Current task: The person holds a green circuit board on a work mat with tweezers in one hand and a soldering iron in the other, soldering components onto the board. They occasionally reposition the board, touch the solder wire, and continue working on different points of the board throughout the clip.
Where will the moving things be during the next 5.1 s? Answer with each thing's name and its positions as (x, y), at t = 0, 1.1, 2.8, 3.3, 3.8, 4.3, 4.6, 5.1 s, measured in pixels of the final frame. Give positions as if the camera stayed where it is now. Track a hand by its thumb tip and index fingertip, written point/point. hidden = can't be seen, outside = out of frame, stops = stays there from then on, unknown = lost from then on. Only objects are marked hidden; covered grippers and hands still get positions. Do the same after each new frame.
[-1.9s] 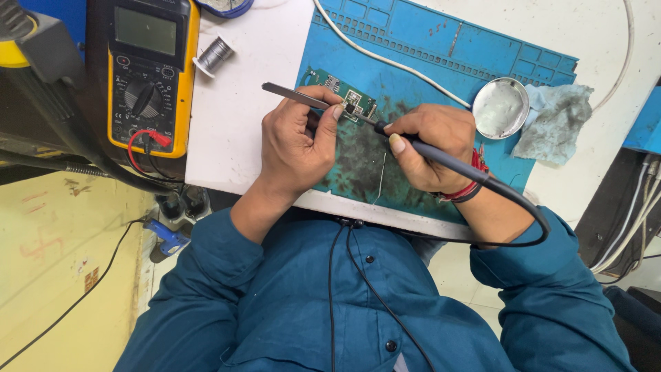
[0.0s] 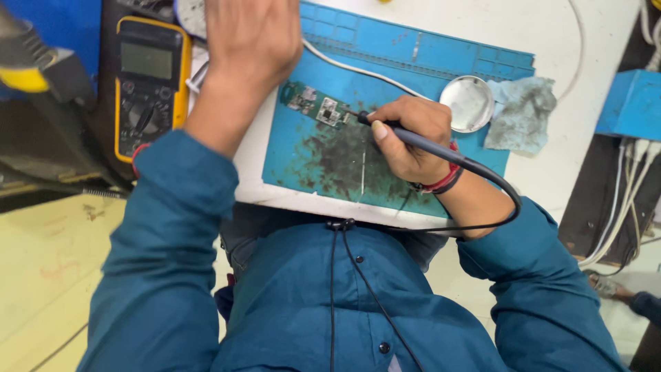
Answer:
metal tweezers: hidden (328, 22) hidden (254, 138) (261, 123) (282, 125) stops
soldering iron: (409, 137) (375, 130) (375, 127) (361, 134) (382, 118) (404, 144) (399, 142) (399, 141)
left hand: (284, 10)/(286, 10) (321, 39)/(309, 27) (293, 26)/(291, 25) (285, 124)/(281, 109) (298, 117)/(293, 109) (315, 123)/(312, 121) stops
right hand: (377, 124)/(377, 120) (346, 129)/(350, 103) (344, 132)/(348, 104) (342, 146)/(338, 114) (360, 119)/(374, 91) (366, 134)/(370, 129) (362, 134)/(366, 128) (362, 132)/(365, 125)

